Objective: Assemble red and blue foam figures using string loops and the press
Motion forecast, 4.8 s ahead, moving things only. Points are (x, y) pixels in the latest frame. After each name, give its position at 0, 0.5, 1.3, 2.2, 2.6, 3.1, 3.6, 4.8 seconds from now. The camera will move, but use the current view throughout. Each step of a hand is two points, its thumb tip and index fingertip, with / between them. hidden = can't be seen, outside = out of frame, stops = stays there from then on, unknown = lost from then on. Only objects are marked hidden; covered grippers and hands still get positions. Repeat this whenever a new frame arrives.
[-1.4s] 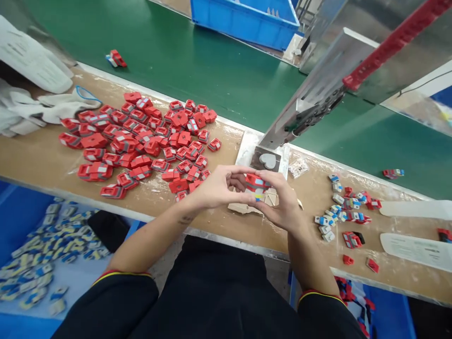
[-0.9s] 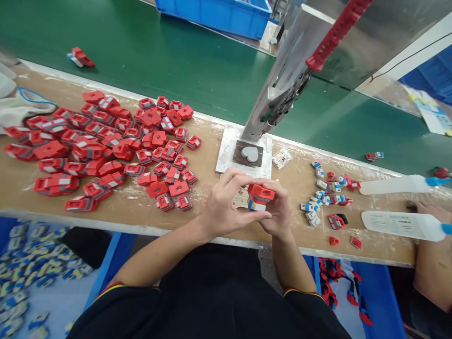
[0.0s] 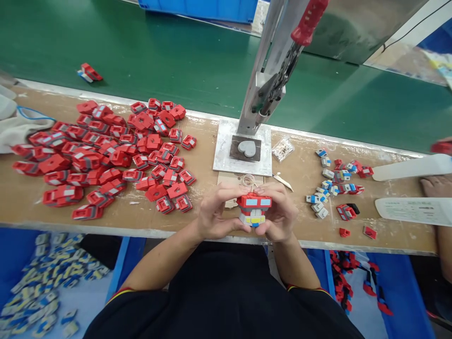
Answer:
assembled red and blue figure: (254, 209) (255, 211) (275, 217) (273, 219) (253, 222) (249, 215) (248, 209) (321, 112)
left hand: (249, 239)/(248, 192) (253, 241)/(250, 195) (278, 220)/(285, 212) (283, 237)/(279, 212) (251, 260)/(252, 206) (247, 244)/(250, 200) (238, 213)/(230, 213) (189, 197)/(197, 186)
right hand: (257, 236)/(253, 193) (259, 239)/(255, 196) (256, 219)/(256, 207) (264, 230)/(255, 209) (243, 232)/(255, 207) (244, 223)/(245, 202) (252, 256)/(244, 185) (307, 126)/(315, 106)

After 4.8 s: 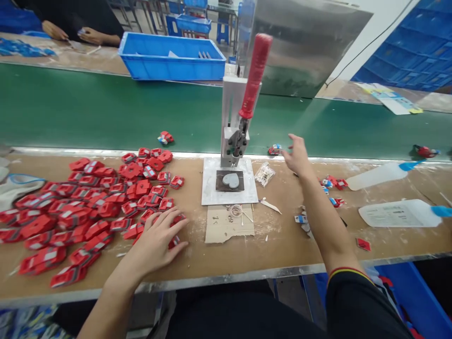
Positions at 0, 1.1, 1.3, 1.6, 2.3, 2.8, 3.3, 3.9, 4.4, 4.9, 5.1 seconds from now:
red figure body: (173, 241) (209, 194) (210, 197) (214, 199) (213, 200) (213, 200) (216, 205) (227, 215) (229, 215) (226, 215) (223, 211)
left hand: (181, 237)/(189, 223) (213, 199)/(209, 184) (217, 204)/(212, 193) (224, 208)/(213, 194) (217, 208)/(207, 193) (206, 195)/(210, 189) (225, 211)/(217, 199) (236, 222)/(232, 209) (238, 223)/(233, 210) (236, 221)/(231, 209) (232, 217)/(227, 206)
right hand: (282, 153)/(285, 137) (237, 210)/(236, 215) (238, 209)/(238, 214) (238, 209)/(238, 214) (237, 208)/(238, 212) (238, 207)/(239, 212) (239, 207)/(239, 211) (246, 206)/(250, 209) (239, 208)/(243, 210) (245, 206)/(249, 210) (247, 204)/(249, 207)

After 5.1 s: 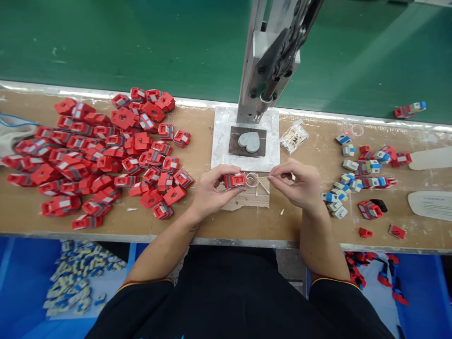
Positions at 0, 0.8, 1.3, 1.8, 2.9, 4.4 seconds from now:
red figure body: (234, 180) (236, 182) (235, 182) (233, 180) (222, 168) (223, 171)
thin wooden swab stick: (263, 177) (253, 185) (252, 185) (262, 179) (263, 186) (263, 186)
bunch of blue and white pieces: (340, 189) (340, 189) (340, 189) (340, 189) (341, 186) (307, 164)
left hand: (246, 189)/(240, 175) (247, 188)/(243, 177) (246, 189)/(243, 178) (244, 185)/(240, 176) (232, 175)/(222, 159) (230, 175)/(221, 161)
right hand: (266, 175)/(269, 180) (259, 185)/(264, 188) (255, 184)/(261, 188) (261, 180)/(265, 184) (326, 206)/(347, 188) (322, 150)/(323, 142)

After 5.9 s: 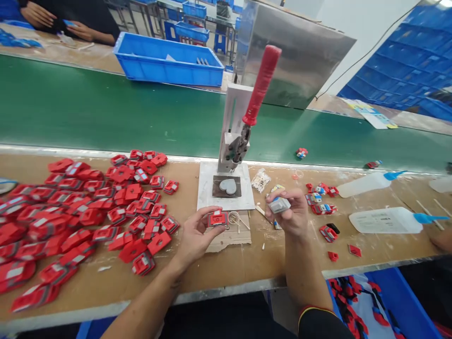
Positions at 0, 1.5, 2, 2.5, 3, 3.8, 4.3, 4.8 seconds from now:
red press lever handle: (261, 85) (261, 85) (261, 85) (261, 85) (261, 85) (261, 85) (261, 85) (251, 133)
red figure body: (218, 219) (215, 216) (215, 214) (210, 219) (223, 227) (254, 246) (228, 203) (228, 176)
blue, white and yellow piece: (279, 204) (228, 227) (224, 225) (219, 231) (229, 240) (252, 260) (237, 212) (230, 188)
left hand: (226, 225)/(219, 209) (220, 222)/(221, 213) (213, 219)/(213, 222) (221, 227)/(215, 221) (235, 259)/(229, 224) (247, 268)/(242, 239) (229, 207)/(222, 195) (229, 183)/(229, 171)
right hand: (286, 215)/(278, 197) (218, 237)/(228, 224) (216, 235)/(228, 222) (217, 236)/(218, 230) (241, 238)/(225, 216) (264, 228)/(237, 243) (252, 211)/(241, 192) unknown

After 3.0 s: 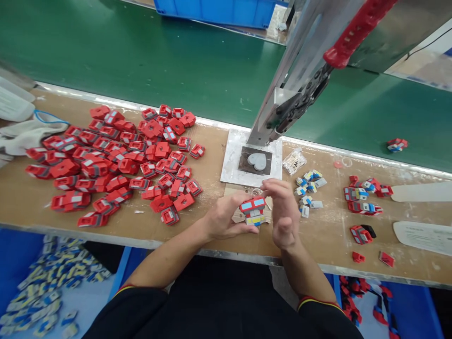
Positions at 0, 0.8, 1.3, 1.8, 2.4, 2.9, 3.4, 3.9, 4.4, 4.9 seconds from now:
red press lever handle: (359, 32) (359, 32) (359, 32) (318, 106) (284, 168) (273, 155) stops
red figure body: (252, 205) (299, 241) (268, 182) (261, 150) stops
thin wooden swab stick: (265, 202) (265, 202) (265, 202) (265, 202) (265, 202) (265, 202) (260, 198) (277, 196) (259, 200) (269, 196)
blue, white and yellow piece: (255, 218) (286, 250) (269, 192) (260, 163) (259, 163) (257, 162) stops
red figure body: (198, 151) (198, 151) (198, 151) (198, 151) (198, 151) (198, 151) (213, 150) (240, 191) (248, 202) (243, 198)
left hand: (257, 237)/(255, 202) (272, 252)/(270, 222) (260, 185)/(253, 169) (258, 157)/(261, 143) (261, 158)/(261, 145) (250, 157)/(253, 140) (217, 162)/(217, 150) (251, 200)/(242, 182) (258, 212)/(251, 197) (254, 209)/(247, 193)
right hand: (272, 222)/(253, 193) (307, 220)/(265, 225) (295, 197)/(284, 171) unknown

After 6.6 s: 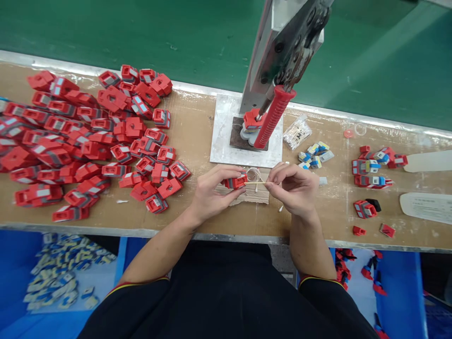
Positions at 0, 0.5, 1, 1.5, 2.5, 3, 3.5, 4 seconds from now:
thin wooden swab stick: (258, 183) (257, 182) (258, 180) (267, 177) (264, 184) hidden hidden hidden
blue, white and yellow piece: hidden hidden hidden hidden (302, 197) (259, 190) (246, 187) (245, 184)
left hand: (248, 188)/(242, 178) (252, 194)/(244, 178) (252, 194)/(245, 179) (250, 196)/(242, 178) (244, 187)/(235, 167) (241, 186)/(240, 164) (240, 185)/(244, 168) (246, 196)/(243, 168)
right hand: (259, 183)/(273, 188) (260, 183)/(274, 189) (260, 180)/(274, 187) (271, 177)/(279, 184) (297, 203)/(308, 198) (261, 195)/(262, 183) (253, 191)/(241, 183) (246, 192)/(267, 173)

